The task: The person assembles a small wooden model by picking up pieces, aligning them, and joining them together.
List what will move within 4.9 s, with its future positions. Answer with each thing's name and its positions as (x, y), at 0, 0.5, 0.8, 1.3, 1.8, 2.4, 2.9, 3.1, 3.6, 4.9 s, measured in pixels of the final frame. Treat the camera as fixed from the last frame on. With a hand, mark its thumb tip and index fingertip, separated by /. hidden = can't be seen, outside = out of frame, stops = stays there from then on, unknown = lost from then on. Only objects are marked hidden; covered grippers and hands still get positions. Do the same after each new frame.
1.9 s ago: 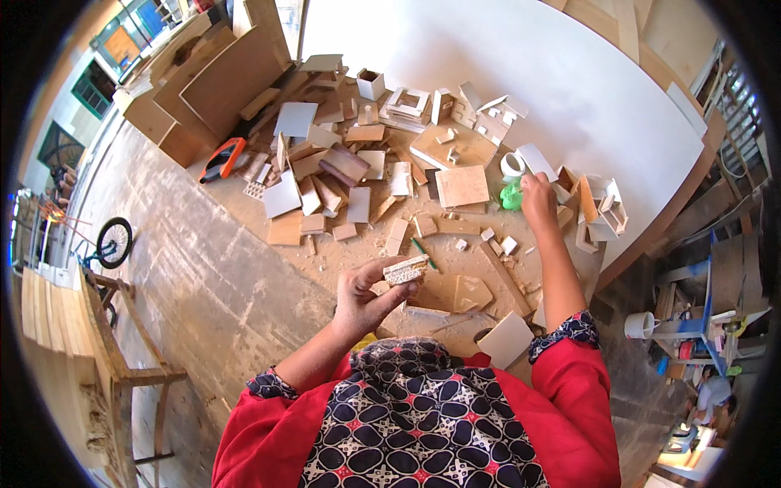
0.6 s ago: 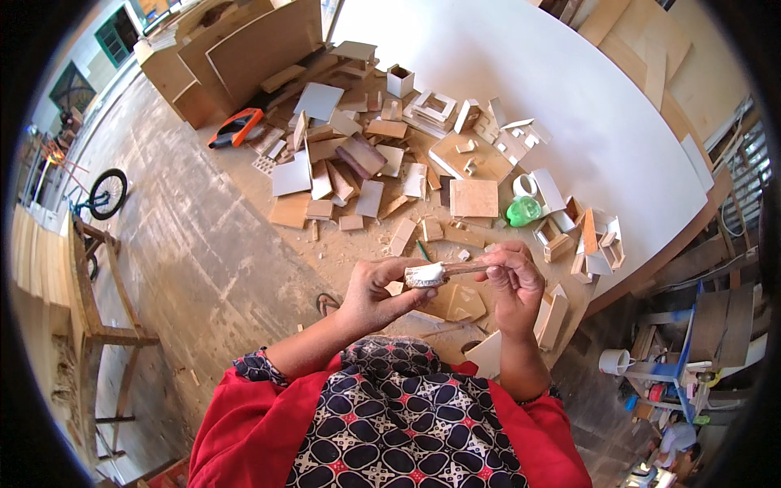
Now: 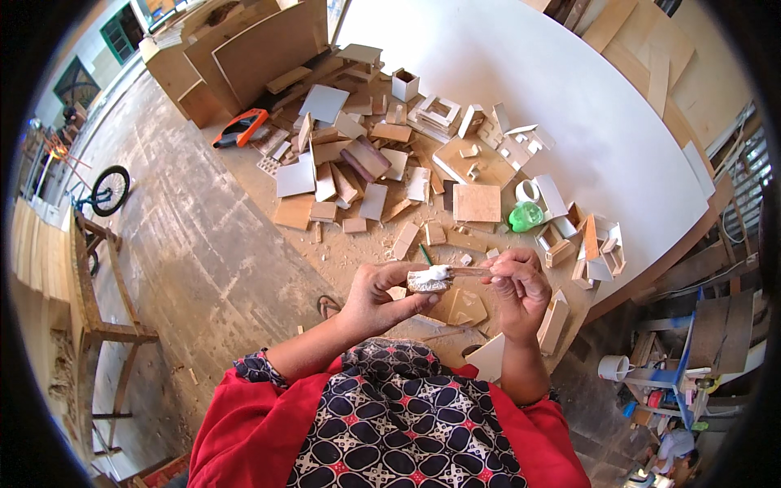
L-shaped plywood wall piece: (427, 281) (430, 280) (432, 284) (429, 283) (412, 257) (424, 249) (461, 248) (448, 283) (425, 293) (411, 292)
wooden glue stick: (467, 271) (466, 276) (460, 271) (477, 268) (535, 214) stops
left hand: (432, 300)/(434, 276) (431, 299)/(432, 273) (433, 301)/(436, 276) (432, 301)/(435, 281) (403, 263)/(409, 249) (410, 248)/(420, 234) (417, 258)/(416, 223) (389, 287)/(388, 258) (398, 314)/(394, 283) (398, 306)/(396, 280)
right hand: (493, 276)/(494, 269) (495, 271)/(493, 264) (485, 262)/(479, 255) (501, 250)/(495, 248) (542, 213)/(546, 209) (543, 225)/(544, 218) (475, 272)/(476, 254) (458, 297)/(465, 282) (437, 303)/(446, 287) (428, 290)/(426, 288)

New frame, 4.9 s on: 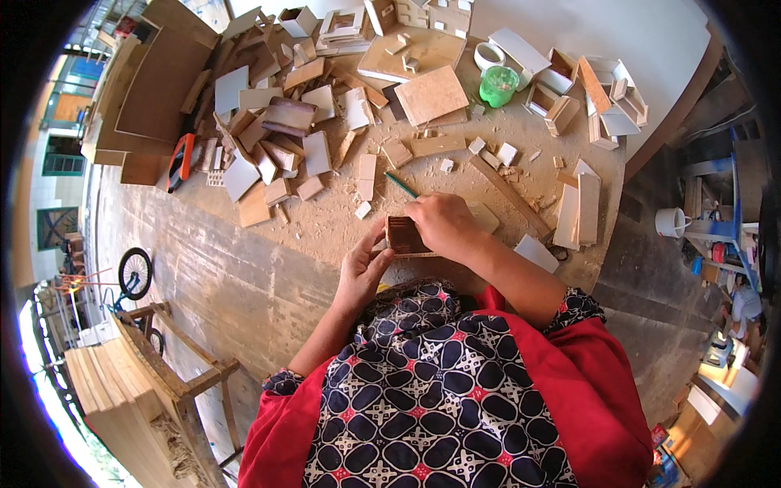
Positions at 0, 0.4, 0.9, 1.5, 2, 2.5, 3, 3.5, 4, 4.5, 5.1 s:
left hand: (391, 251)/(383, 221) (394, 252)/(385, 219) (397, 252)/(387, 218) (398, 252)/(391, 224) (400, 254)/(395, 225) (406, 271)/(384, 218) (394, 265)/(387, 238) (391, 260)/(390, 246) (394, 263)/(389, 237) stops
right hand: (419, 218)/(417, 217) (420, 219)/(417, 216) (421, 219)/(416, 214) (414, 227)/(408, 215) (415, 227)/(408, 218) (418, 227)/(407, 202) (417, 259)/(419, 247) (417, 253)/(419, 250) (415, 255)/(415, 251) (412, 254)/(415, 252) (471, 226)/(467, 206)

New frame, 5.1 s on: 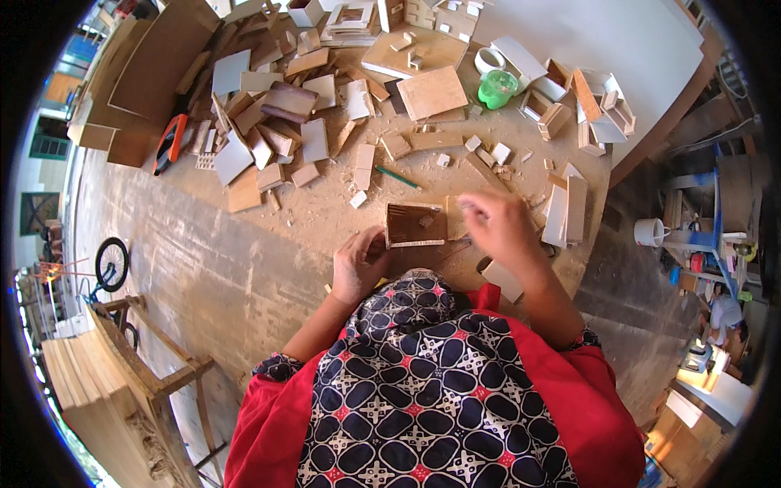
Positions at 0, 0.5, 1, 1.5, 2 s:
left hand: (387, 252)/(382, 230) (360, 230)/(357, 209) (388, 198)/(397, 174) (383, 194)/(391, 176) (419, 213)/(423, 183)
right hand: (465, 219)/(462, 200) (484, 220)/(485, 198) (445, 224)/(446, 217) (436, 224)/(438, 223) (450, 204)/(450, 187)

